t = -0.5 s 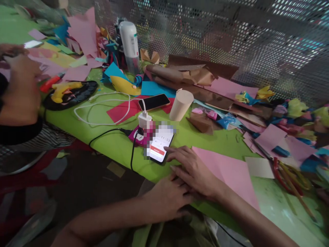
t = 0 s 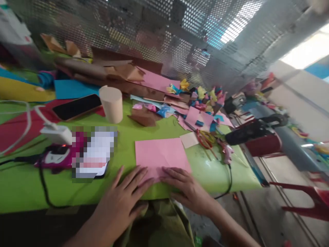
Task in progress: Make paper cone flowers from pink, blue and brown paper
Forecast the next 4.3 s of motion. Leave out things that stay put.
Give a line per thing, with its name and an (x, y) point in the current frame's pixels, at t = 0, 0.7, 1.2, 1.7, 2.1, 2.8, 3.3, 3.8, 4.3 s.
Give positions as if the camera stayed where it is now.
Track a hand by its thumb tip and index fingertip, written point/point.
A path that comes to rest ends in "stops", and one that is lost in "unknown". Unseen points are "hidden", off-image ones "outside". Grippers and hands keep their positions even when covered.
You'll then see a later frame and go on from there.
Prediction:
blue utility knife: (199, 123) (199, 123) (199, 123) (199, 123) (200, 115) (221, 180) (217, 186) (214, 187) (213, 187)
left hand: (146, 202)/(155, 180) (160, 194)/(174, 173) (156, 188)/(172, 170) (157, 189)/(171, 171) (158, 187)/(164, 172) (175, 172)/(178, 154) (175, 173)/(179, 154) (176, 173)/(181, 157) (175, 173)/(181, 157)
right hand: (170, 193)/(159, 180) (210, 143)/(204, 135) (195, 122)/(193, 117) unknown

